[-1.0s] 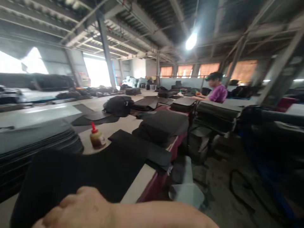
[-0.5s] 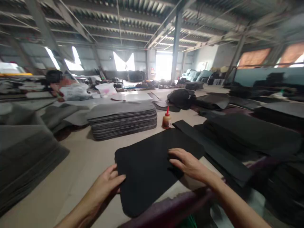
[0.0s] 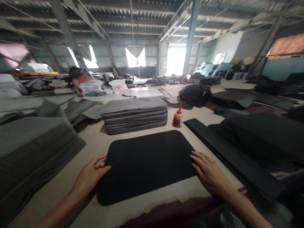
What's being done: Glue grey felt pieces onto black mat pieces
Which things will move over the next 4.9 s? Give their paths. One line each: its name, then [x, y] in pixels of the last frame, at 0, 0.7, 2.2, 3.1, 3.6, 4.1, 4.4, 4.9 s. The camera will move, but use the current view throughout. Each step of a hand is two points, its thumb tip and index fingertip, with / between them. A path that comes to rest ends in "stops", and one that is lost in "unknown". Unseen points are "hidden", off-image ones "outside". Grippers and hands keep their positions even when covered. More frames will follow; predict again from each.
black rounded mat: [148, 165] [147, 162] [151, 158] stops
glue bottle with red nozzle: [178, 118] [178, 118] [170, 121] [128, 164] [120, 170] [117, 169] [113, 166] [119, 148]
left hand: [113, 164]/[107, 156] [111, 161]/[104, 153] [173, 184]/[167, 179] unknown
right hand: [193, 164]/[190, 157] [193, 167]/[188, 159] [165, 133]/[166, 125] [127, 162]/[129, 157] [119, 168]/[118, 164] [114, 165]/[114, 162] [112, 164]/[110, 161] [116, 144]/[117, 141]

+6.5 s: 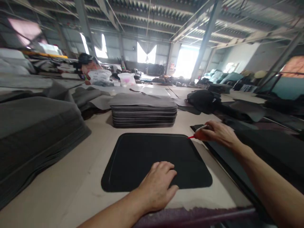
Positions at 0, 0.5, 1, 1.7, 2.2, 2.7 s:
glue bottle with red nozzle: [203, 133] [227, 162] [233, 170] [204, 137] [235, 170] hidden
left hand: [178, 188]/[178, 175] [176, 187]/[178, 175] [154, 164]/[153, 157] [141, 153]/[142, 147] stops
right hand: [202, 129]/[205, 128] [228, 157]/[228, 153] [236, 166]/[233, 161] [205, 133]/[207, 132] [236, 165]/[234, 160] unknown

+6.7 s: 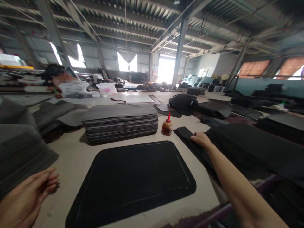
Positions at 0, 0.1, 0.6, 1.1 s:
right hand: [190, 137]/[193, 139] [191, 137]/[194, 139] [196, 135]/[196, 136] [204, 136]/[203, 138]

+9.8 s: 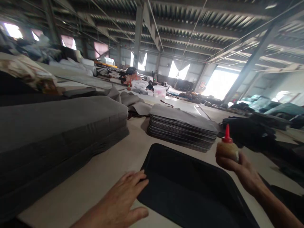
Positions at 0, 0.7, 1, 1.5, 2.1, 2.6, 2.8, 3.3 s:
glue bottle with red nozzle: [227, 152] [185, 189] [173, 190] [167, 188] [166, 183] [166, 184] stops
left hand: [145, 212]/[150, 183] [144, 201]/[146, 165] [142, 202]/[146, 168] [143, 203]/[147, 169] [143, 201]/[147, 168] [144, 201]/[148, 169] [143, 197]/[148, 171] [142, 197]/[148, 171]
right hand: [222, 158]/[226, 151] [187, 190]/[188, 179] [176, 194]/[176, 184] [171, 188]/[170, 182] [168, 182]/[167, 175] [168, 179]/[168, 173] [170, 181]/[170, 175] [169, 180]/[170, 175]

